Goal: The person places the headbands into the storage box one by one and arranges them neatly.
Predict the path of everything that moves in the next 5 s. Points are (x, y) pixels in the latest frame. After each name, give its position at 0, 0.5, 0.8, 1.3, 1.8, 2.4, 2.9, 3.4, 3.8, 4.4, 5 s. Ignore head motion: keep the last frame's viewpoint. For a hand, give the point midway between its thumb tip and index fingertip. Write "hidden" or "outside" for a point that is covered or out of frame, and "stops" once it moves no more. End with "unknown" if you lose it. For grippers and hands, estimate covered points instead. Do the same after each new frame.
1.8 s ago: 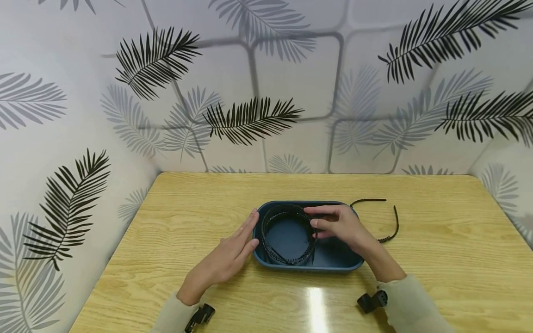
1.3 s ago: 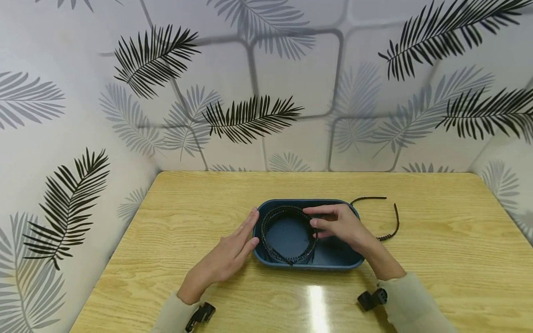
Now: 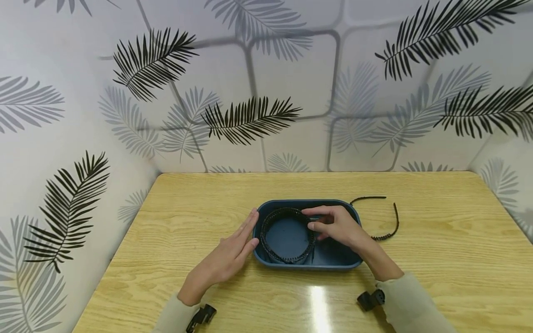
right hand: (304, 215) (307, 210) (311, 204) (326, 194) (356, 196) (384, 203) (386, 213) (382, 219) (383, 216) (384, 216) (391, 207)

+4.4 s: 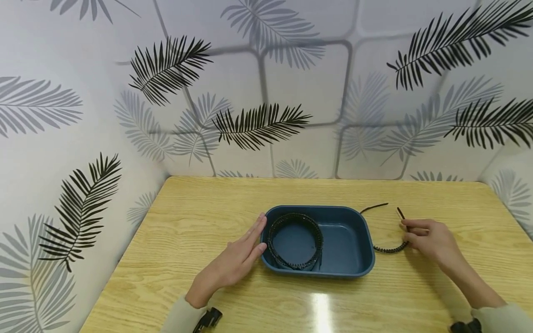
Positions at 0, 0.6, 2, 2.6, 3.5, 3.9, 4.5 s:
black toothed headband: (384, 228) (390, 223) (361, 205) (339, 208) (304, 217) (299, 222) (298, 231)
right hand: (393, 224) (401, 215) (379, 200) (356, 201) (323, 205) (316, 207) (314, 214)

